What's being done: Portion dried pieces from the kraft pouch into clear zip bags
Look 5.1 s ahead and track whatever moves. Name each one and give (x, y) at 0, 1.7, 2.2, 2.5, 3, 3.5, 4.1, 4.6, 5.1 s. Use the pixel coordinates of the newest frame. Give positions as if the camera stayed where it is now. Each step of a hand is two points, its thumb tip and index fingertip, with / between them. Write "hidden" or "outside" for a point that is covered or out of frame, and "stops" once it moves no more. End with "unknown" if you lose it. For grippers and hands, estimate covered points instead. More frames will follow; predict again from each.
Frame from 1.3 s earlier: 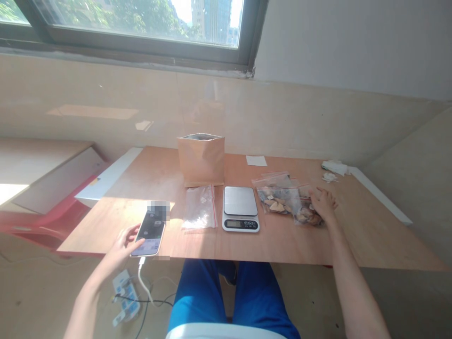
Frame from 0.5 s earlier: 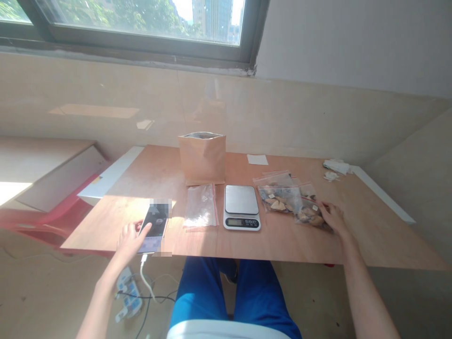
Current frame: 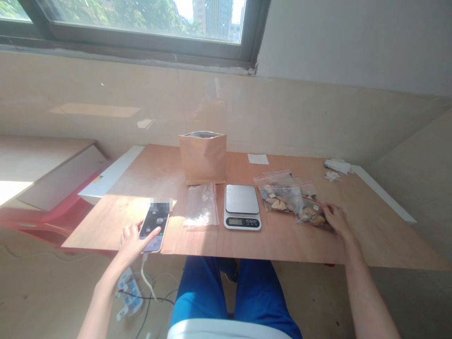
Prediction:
clear zip bag with red seal: (314, 211) (330, 215) (267, 206) (222, 202) (224, 204) (222, 205) (219, 206) (227, 213) (218, 211)
left hand: (158, 228)/(143, 221) (162, 233)/(126, 229) (224, 232)/(227, 226) (225, 207)/(227, 216) (224, 214)/(228, 221) (227, 207)/(226, 218) (227, 214)/(224, 230) (199, 212)/(203, 224) (206, 207)/(222, 203)
right hand: (323, 204)/(320, 206) (345, 203)/(340, 200) (288, 199)/(278, 195) (235, 220)/(224, 213) (225, 211)/(225, 209) (224, 211)/(222, 215) (226, 216)/(226, 222) (246, 204)/(252, 207) (240, 208)/(236, 206)

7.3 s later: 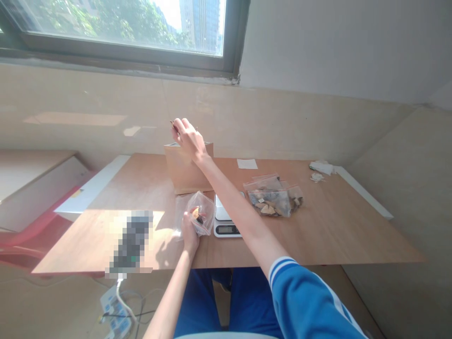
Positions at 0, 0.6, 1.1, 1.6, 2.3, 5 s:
handful of dried pieces: (174, 127) (178, 144) (178, 146) (177, 142) (183, 133) hidden
right hand: (174, 128)/(174, 131) (176, 145)/(179, 147) (173, 149)/(179, 154) (176, 146)/(181, 152) (185, 136)/(183, 143) (203, 198)/(193, 202)

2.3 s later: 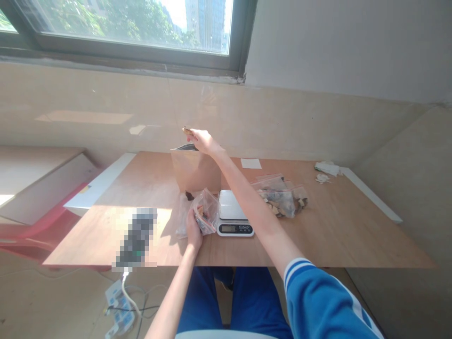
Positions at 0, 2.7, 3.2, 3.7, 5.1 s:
clear zip bag with red seal: (204, 212) (201, 215) (204, 210) (204, 216) (192, 214)
handful of dried pieces: hidden hidden hidden (203, 217) (222, 177)
right hand: (190, 135)/(188, 142) (207, 196)/(198, 200) (204, 220)/(195, 220) (201, 211)/(201, 212) (219, 169)/(221, 167)

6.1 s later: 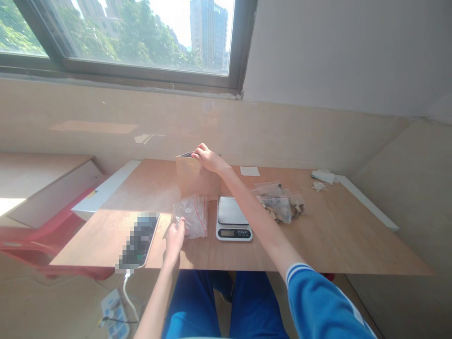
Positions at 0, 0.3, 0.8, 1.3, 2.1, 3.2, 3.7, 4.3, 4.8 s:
left hand: (183, 215)/(184, 228) (188, 216)/(187, 218) (172, 213)/(177, 219) (169, 211)/(171, 210) (198, 217)/(200, 209) unknown

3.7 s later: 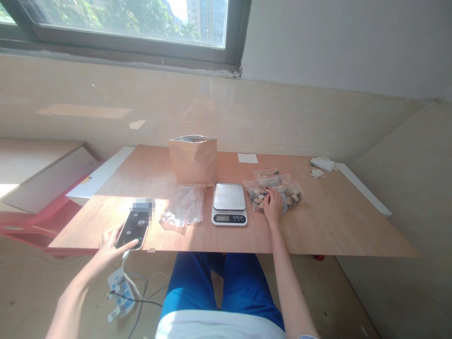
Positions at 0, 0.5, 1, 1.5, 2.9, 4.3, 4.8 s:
clear zip bag with red seal: (266, 195) (263, 195) (269, 197) (263, 200) (217, 201) (256, 215) (250, 215)
left hand: (135, 238)/(129, 226) (125, 224)/(125, 221) (139, 235)/(125, 220) (119, 224)/(124, 219) (200, 213)/(198, 230) unknown
right hand: (268, 195)/(264, 190) (267, 194)/(266, 193) (279, 191)/(279, 192) (273, 194)/(274, 194) (240, 195)/(242, 200) (284, 201)/(287, 207) (279, 201)/(282, 207)

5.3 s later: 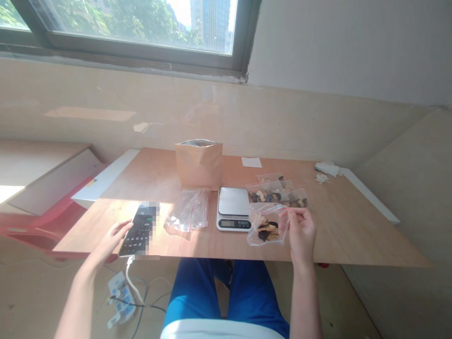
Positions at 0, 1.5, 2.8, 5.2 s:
clear zip bag with red seal: (268, 224) (217, 221) (201, 209) (203, 210)
handful of dried pieces: hidden (221, 222) (190, 123) hidden
right hand: (288, 208)/(289, 213) (210, 235)/(206, 221) (186, 127)/(184, 119) (211, 204)/(205, 203)

